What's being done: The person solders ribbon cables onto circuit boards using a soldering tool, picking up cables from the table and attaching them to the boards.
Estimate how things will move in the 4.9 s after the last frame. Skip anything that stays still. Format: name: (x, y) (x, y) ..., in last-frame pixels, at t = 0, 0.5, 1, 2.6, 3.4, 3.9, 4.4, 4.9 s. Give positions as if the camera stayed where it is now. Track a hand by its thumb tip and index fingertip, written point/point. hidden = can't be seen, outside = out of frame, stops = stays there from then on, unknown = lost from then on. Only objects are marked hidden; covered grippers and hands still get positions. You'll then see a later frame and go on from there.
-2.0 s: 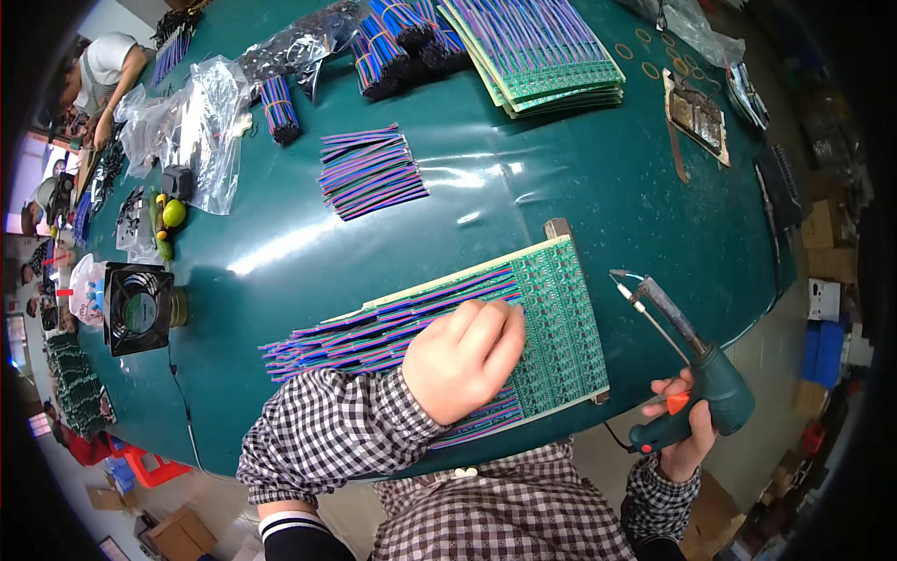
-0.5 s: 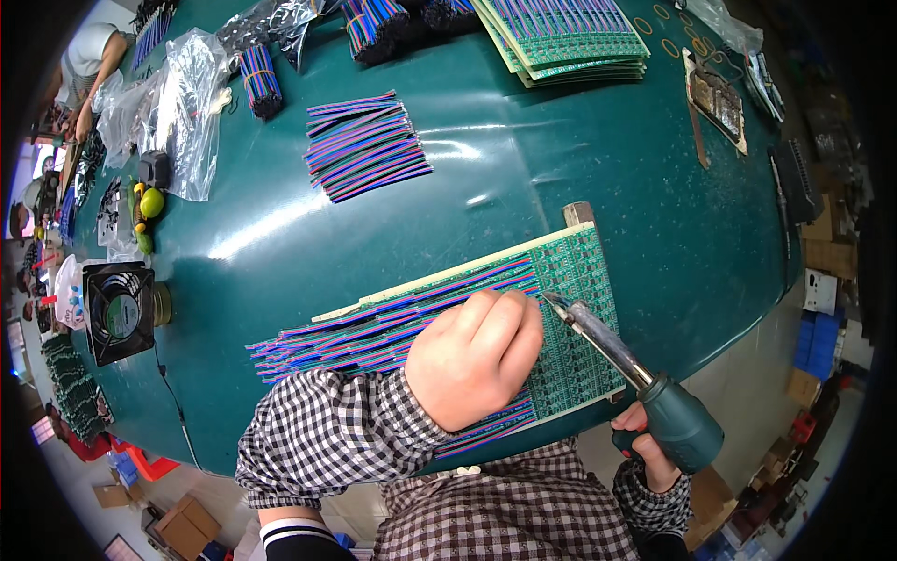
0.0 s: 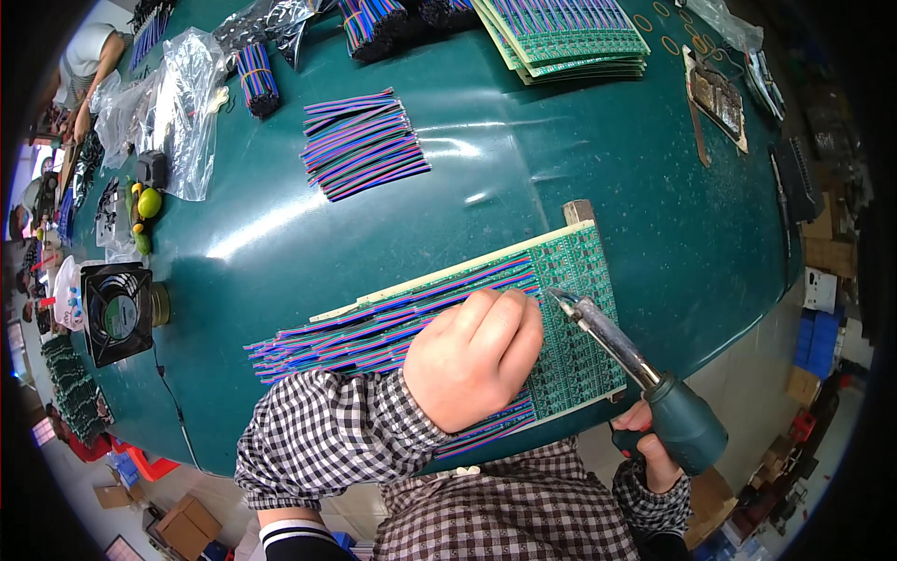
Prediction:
teal soldering gun: (677, 417) (676, 416) (691, 396) (703, 401) (676, 420) stops
right hand: (620, 445)/(640, 393) (623, 444)/(642, 391) (662, 425)/(654, 371) (691, 440)/(663, 373) (632, 457)/(634, 411) (622, 461)/(632, 410) (640, 457)/(639, 412) (634, 458)/(636, 425)

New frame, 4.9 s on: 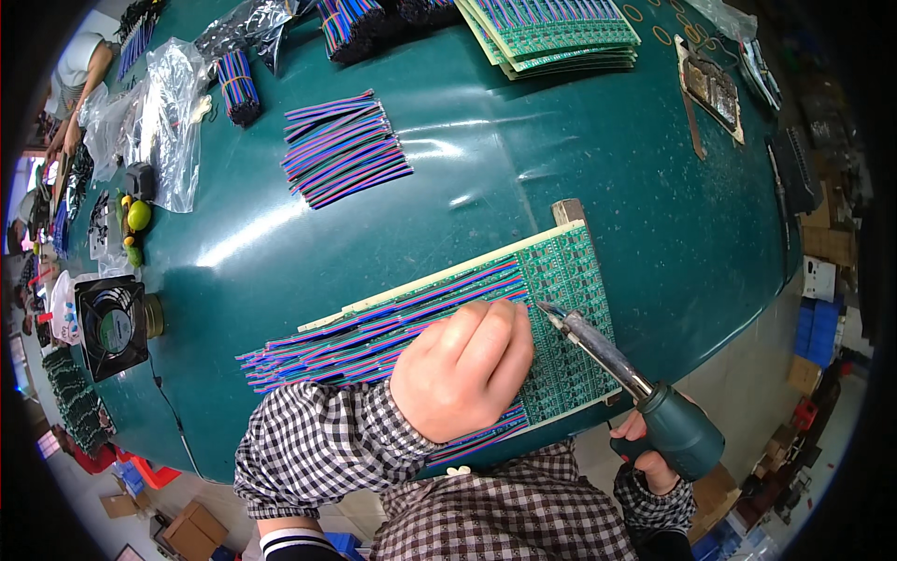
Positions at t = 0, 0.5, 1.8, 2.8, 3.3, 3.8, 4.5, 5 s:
teal soldering gun: (676, 424) (672, 424) (672, 426) (710, 297) (707, 278) (689, 210) (695, 240) (676, 198)
plastic bag of black parts: (249, 22) (249, 22) (249, 22) (249, 22) (249, 22) (249, 22) (249, 22) outside
multicolored ribbon cable: (523, 300) (523, 301) (524, 304) (470, 341) (470, 341) hidden hidden hidden
left hand: (499, 346)/(517, 309) (499, 345)/(518, 309) (501, 349)/(515, 314) (387, 212)/(398, 183) (373, 165)/(376, 151) (396, 167)/(389, 151) (250, 94)/(240, 69) outside/(287, 15)
right hand: (631, 462)/(633, 427) (625, 460)/(626, 426) (626, 466)/(627, 429) (734, 300)/(689, 287) (729, 286)/(688, 274) (740, 273)/(694, 263) (721, 261)/(676, 245) (739, 296)/(697, 283)

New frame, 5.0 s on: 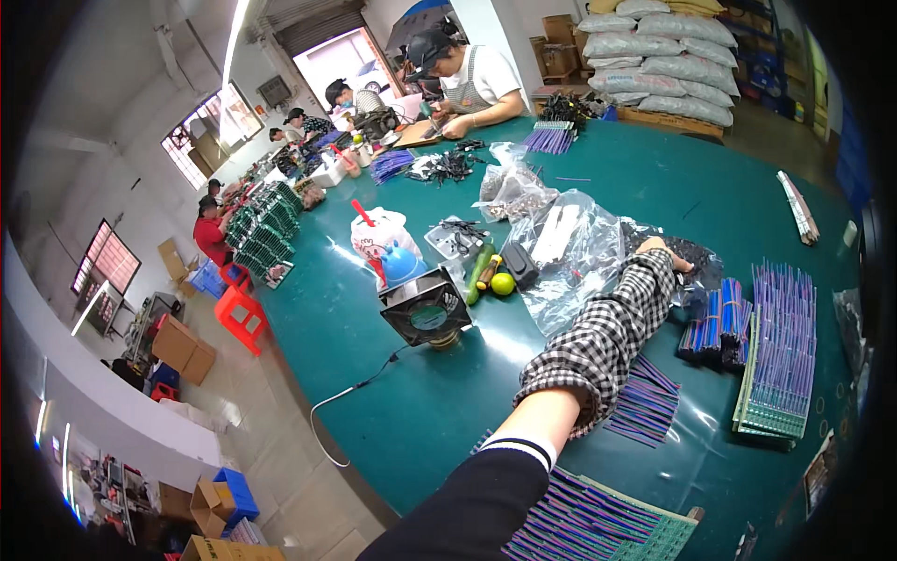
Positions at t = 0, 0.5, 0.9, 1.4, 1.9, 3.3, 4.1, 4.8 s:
teal soldering gun: (746, 541) hidden hidden hidden hidden outside stops
plastic bag of black parts: (683, 261) (676, 257) (676, 312) stops
multicolored ribbon cable: hidden hidden hidden (645, 437) (642, 440) (641, 540) stops
left hand: (691, 273)/(662, 256) (687, 263)/(666, 248) (700, 275)/(701, 247) (635, 440)/(637, 432) (633, 430)/(634, 425) (612, 553)/(639, 543) stops

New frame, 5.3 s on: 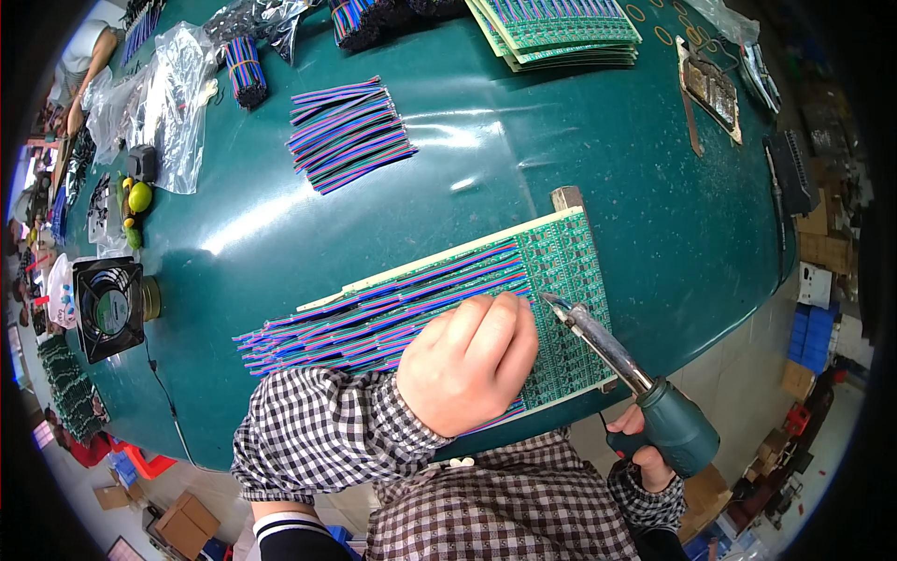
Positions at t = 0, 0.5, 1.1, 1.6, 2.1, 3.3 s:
right hand: (621, 456)/(628, 414) (621, 460)/(632, 405) (622, 460)/(634, 404) (624, 462)/(639, 395) (624, 461)/(635, 400) (650, 455)/(637, 384)

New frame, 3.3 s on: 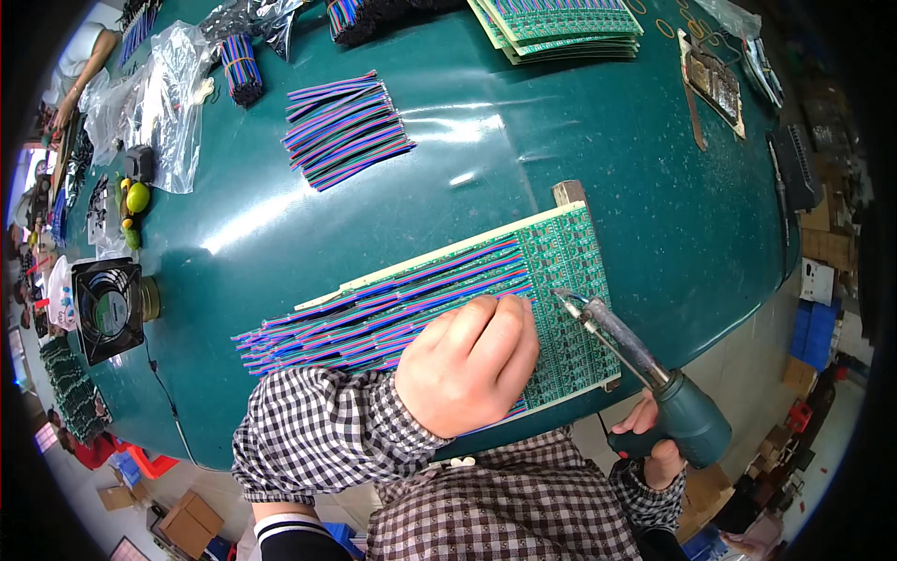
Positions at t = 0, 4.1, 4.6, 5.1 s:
teal soldering gun: (685, 412) (713, 167) (717, 196) (719, 221)
right hand: (655, 455)/(642, 382) (746, 242)/(711, 222) unknown

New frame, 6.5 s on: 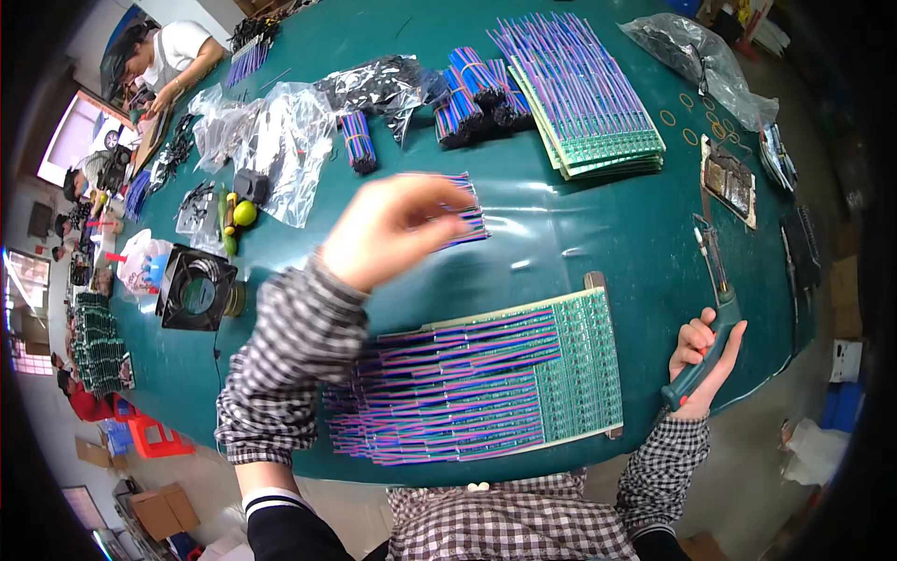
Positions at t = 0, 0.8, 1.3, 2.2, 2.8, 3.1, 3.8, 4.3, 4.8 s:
teal soldering gun: (725, 320) (740, 325) (860, 285) (754, 343) (696, 410) (686, 407) (703, 403) (741, 412) (715, 436)
multicolored ribbon cable: hidden (471, 240) (455, 211) (422, 237) (560, 309) (564, 312) (552, 327) (561, 375) (552, 356)
left hand: (452, 226)/(462, 195) (454, 240)/(456, 233) (445, 219)/(451, 205) (413, 247)/(414, 225) (579, 325)/(586, 315) (581, 323)/(588, 329) (542, 339)/(557, 317) (517, 389)/(552, 369) (530, 389)/(555, 359)

